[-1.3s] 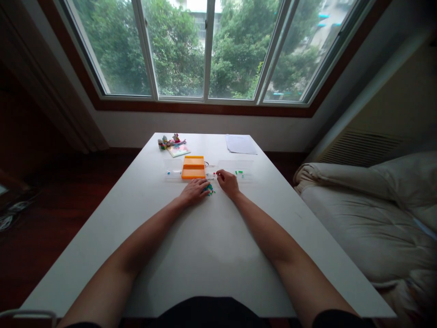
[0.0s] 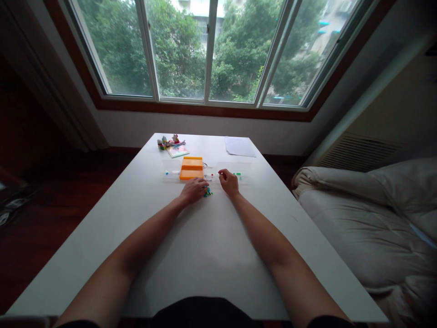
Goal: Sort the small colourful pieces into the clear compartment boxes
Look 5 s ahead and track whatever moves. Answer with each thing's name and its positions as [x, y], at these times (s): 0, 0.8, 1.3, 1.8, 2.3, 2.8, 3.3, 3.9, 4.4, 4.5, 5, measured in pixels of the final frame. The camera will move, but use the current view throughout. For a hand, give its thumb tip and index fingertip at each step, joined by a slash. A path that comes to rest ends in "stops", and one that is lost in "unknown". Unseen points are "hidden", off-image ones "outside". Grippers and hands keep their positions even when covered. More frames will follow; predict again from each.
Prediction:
small black stick piece: hidden hidden hidden hidden hidden [189, 179] [190, 180] [189, 176] [202, 182] [202, 182] [219, 171]
left hand: [207, 188]/[209, 187] [188, 185]/[190, 185] [192, 187]/[192, 186] [191, 186]/[193, 186] [191, 182]/[191, 182] [190, 181]/[190, 181] [190, 182]/[190, 181] [188, 177]/[189, 177] [200, 183]/[200, 182] [200, 184]/[201, 182] [196, 183]/[198, 182]
right hand: [222, 176]/[219, 174] [217, 178]/[214, 177] [217, 178]/[214, 177] [217, 178]/[214, 177] [216, 179]/[213, 178] [216, 178]/[213, 177] [216, 179]/[213, 178] [216, 179]/[212, 177] [205, 184]/[204, 182] [205, 184]/[204, 183] [222, 173]/[222, 173]

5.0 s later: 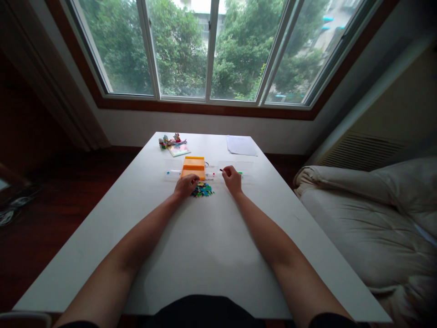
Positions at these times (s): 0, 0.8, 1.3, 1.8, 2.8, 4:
small black stick piece: [221, 169] [211, 174] [205, 177] [204, 178] hidden hidden
left hand: [197, 181]/[200, 180] [192, 177]/[196, 176] [199, 182]/[204, 181] [199, 182]/[204, 180] [188, 184]/[189, 183] [194, 188]/[195, 188]
right hand: [224, 172]/[224, 172] [215, 175]/[214, 175] [209, 179]/[209, 179] [209, 178]/[208, 178] [212, 178]/[211, 178] [213, 183]/[210, 183]

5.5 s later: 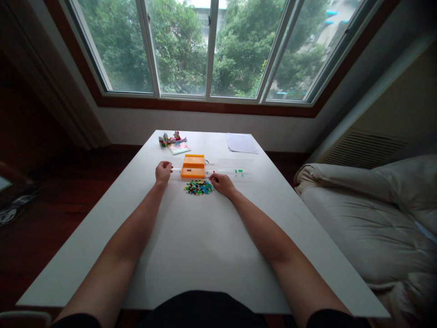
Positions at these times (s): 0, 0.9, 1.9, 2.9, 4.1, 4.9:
small green piece: hidden [211, 181] [242, 167] [240, 171] stops
left hand: [172, 165]/[171, 164] [187, 173]/[189, 172] [191, 177]/[193, 176] [186, 177]/[189, 176] stops
right hand: [213, 181]/[210, 181] [213, 184]/[211, 184] [243, 165]/[242, 166] [218, 181]/[217, 182] [215, 185]/[213, 185] [213, 189]/[211, 187]

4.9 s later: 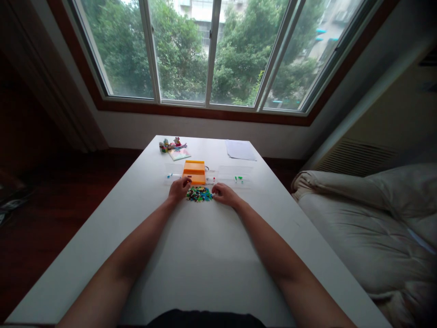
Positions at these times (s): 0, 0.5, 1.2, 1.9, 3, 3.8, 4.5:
small green piece: [212, 191] [219, 184] [239, 177] hidden hidden hidden hidden
small blue piece: hidden hidden hidden hidden [208, 187] [174, 171] hidden
left hand: [189, 184]/[191, 183] [190, 185]/[191, 184] [205, 192]/[208, 191] [209, 190]/[211, 188] [206, 191]/[207, 190] [174, 172]/[176, 169] [179, 176]/[181, 174]
right hand: [215, 197]/[213, 195] [220, 184]/[219, 184] [242, 176]/[240, 175] [226, 183]/[223, 182] [225, 183]/[223, 183] [216, 193]/[211, 193] [213, 193]/[209, 192]

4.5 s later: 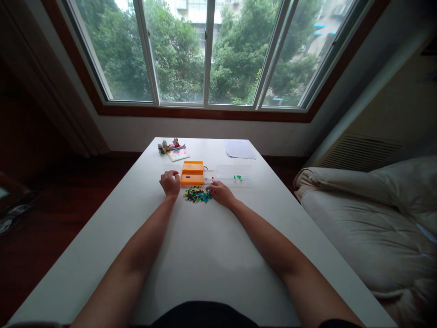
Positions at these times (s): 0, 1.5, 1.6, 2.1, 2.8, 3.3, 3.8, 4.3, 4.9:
left hand: [176, 176]/[178, 174] [185, 182]/[189, 181] [185, 182]/[189, 181] [185, 182]/[189, 181] [207, 195]/[211, 190] [208, 196]/[211, 194] [205, 192]/[208, 191] stops
right hand: [211, 192]/[206, 190] [210, 193]/[206, 193] [210, 192]/[206, 192] [215, 185]/[212, 186] [234, 175]/[232, 174] [229, 177]/[227, 177] stops

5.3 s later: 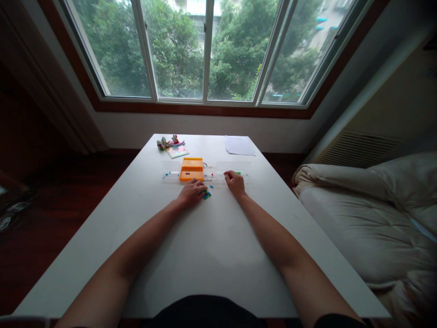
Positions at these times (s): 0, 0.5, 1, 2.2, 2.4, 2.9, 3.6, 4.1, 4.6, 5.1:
small blue piece: hidden hidden hidden hidden [206, 190] [175, 174] hidden hidden hidden hidden
left hand: [205, 193]/[209, 190] [199, 186]/[202, 185] [175, 175]/[176, 172] [211, 194]/[212, 191] [207, 189]/[209, 188] [178, 172]/[181, 171] [179, 173]/[181, 172] [183, 175]/[186, 176] stops
right hand: [227, 175]/[224, 175] [226, 175]/[224, 175] [226, 175]/[224, 175] [226, 176]/[224, 176] [226, 176]/[223, 176] [224, 178]/[221, 178] [212, 188]/[210, 190] [202, 196]/[201, 197] [201, 199]/[197, 199] [199, 198]/[198, 199]

